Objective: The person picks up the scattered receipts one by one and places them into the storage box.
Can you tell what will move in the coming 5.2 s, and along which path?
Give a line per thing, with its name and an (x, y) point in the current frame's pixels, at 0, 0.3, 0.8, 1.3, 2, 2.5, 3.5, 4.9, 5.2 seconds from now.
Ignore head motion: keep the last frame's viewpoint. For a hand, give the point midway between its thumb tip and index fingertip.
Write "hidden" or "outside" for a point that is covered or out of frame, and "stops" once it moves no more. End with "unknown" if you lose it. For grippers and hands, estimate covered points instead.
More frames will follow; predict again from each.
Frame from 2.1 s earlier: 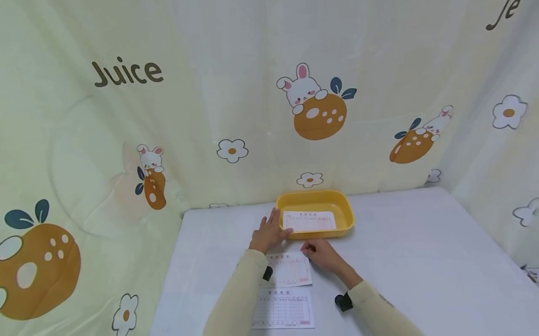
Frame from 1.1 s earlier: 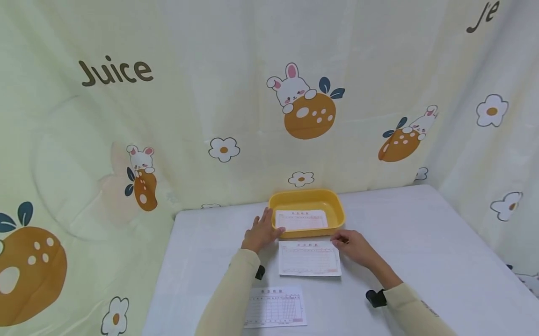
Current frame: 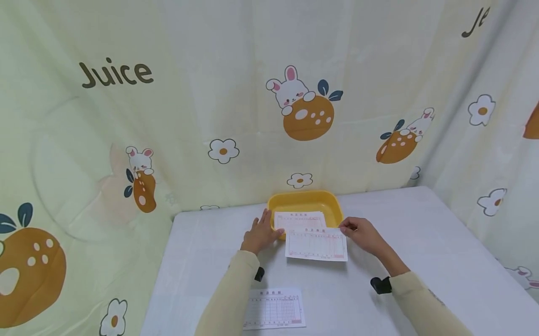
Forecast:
white receipt with red print: (316, 244) (315, 231) (314, 211) (312, 198) (309, 205) (303, 212) (298, 219) stops
right hand: (346, 227) (346, 215) (345, 196) (343, 183) (337, 189) (329, 197) (323, 198) (320, 217) (316, 231)

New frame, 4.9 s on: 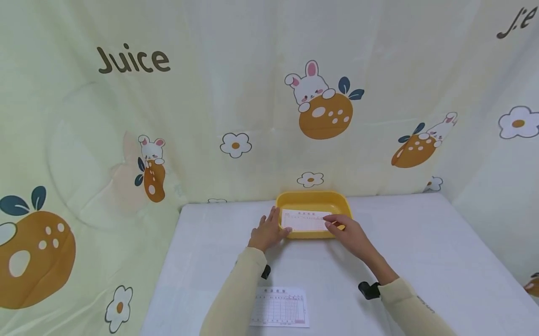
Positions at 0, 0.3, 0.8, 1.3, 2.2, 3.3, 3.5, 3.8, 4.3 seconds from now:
white receipt with dark grid: (279, 307) (279, 307) (279, 307) (279, 307) (279, 306) (279, 307) (280, 307) (281, 308) (289, 300)
right hand: (331, 220) (327, 235) (316, 255) (309, 276) (310, 286) (311, 286) (311, 286) (313, 285) (321, 280)

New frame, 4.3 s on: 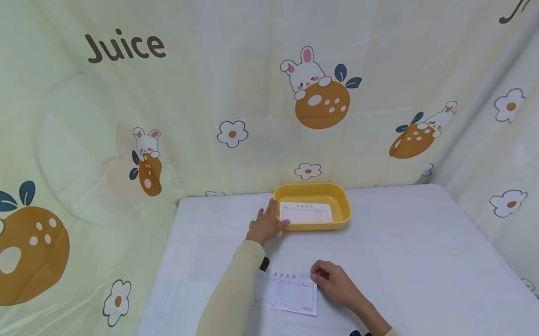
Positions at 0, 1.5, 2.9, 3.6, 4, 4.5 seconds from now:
white receipt with dark grid: (286, 292) (327, 261) (332, 208) (321, 203) (315, 200) (311, 207)
right hand: (319, 272) (363, 251) (367, 197) (352, 190) (346, 189) (339, 194)

